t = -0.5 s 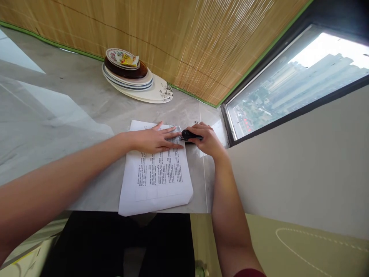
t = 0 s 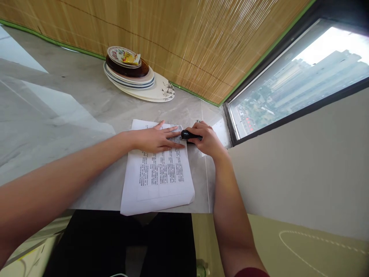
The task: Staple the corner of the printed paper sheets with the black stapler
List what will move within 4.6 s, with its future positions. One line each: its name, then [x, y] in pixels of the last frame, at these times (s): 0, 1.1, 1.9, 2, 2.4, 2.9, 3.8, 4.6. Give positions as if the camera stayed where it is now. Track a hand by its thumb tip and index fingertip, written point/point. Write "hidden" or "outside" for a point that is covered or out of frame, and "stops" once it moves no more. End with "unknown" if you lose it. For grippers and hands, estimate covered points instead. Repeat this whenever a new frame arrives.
black stapler: [191, 136] [199, 134] [182, 157] [182, 157] [182, 157] [182, 157] [149, 172] [160, 178]
printed paper sheets: [157, 167] [158, 167] [178, 166] [178, 166] [182, 160] [116, 172] [148, 164] [153, 165]
left hand: [170, 149]/[183, 148] [171, 148]/[184, 149] [152, 102]/[151, 109] [152, 102]/[151, 109] [149, 100]/[149, 108] unknown
right hand: [190, 138]/[183, 134] [198, 136]/[196, 131] [194, 143]/[189, 147] [200, 138]/[192, 144] [185, 128]/[193, 119] [116, 122]/[124, 108] [148, 170]/[155, 150] [164, 162]/[171, 161]

